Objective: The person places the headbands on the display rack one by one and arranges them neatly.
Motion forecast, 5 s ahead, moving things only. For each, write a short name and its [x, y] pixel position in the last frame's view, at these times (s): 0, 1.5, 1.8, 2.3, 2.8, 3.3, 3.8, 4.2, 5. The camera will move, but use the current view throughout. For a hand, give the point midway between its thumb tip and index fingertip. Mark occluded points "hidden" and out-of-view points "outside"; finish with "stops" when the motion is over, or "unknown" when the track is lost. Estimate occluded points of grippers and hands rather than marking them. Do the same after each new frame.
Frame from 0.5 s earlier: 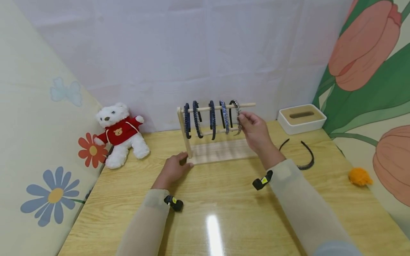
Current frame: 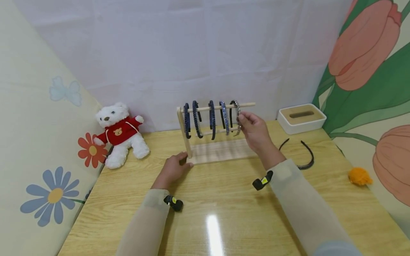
dark toothed headband: [299, 156] [299, 156] [299, 156] [299, 156] [296, 157] [290, 158] [299, 149] [292, 113] [260, 113]
right hand: [225, 115] [226, 116] [239, 130] [285, 161] [291, 166] [278, 166] [285, 143] [285, 111] [250, 109]

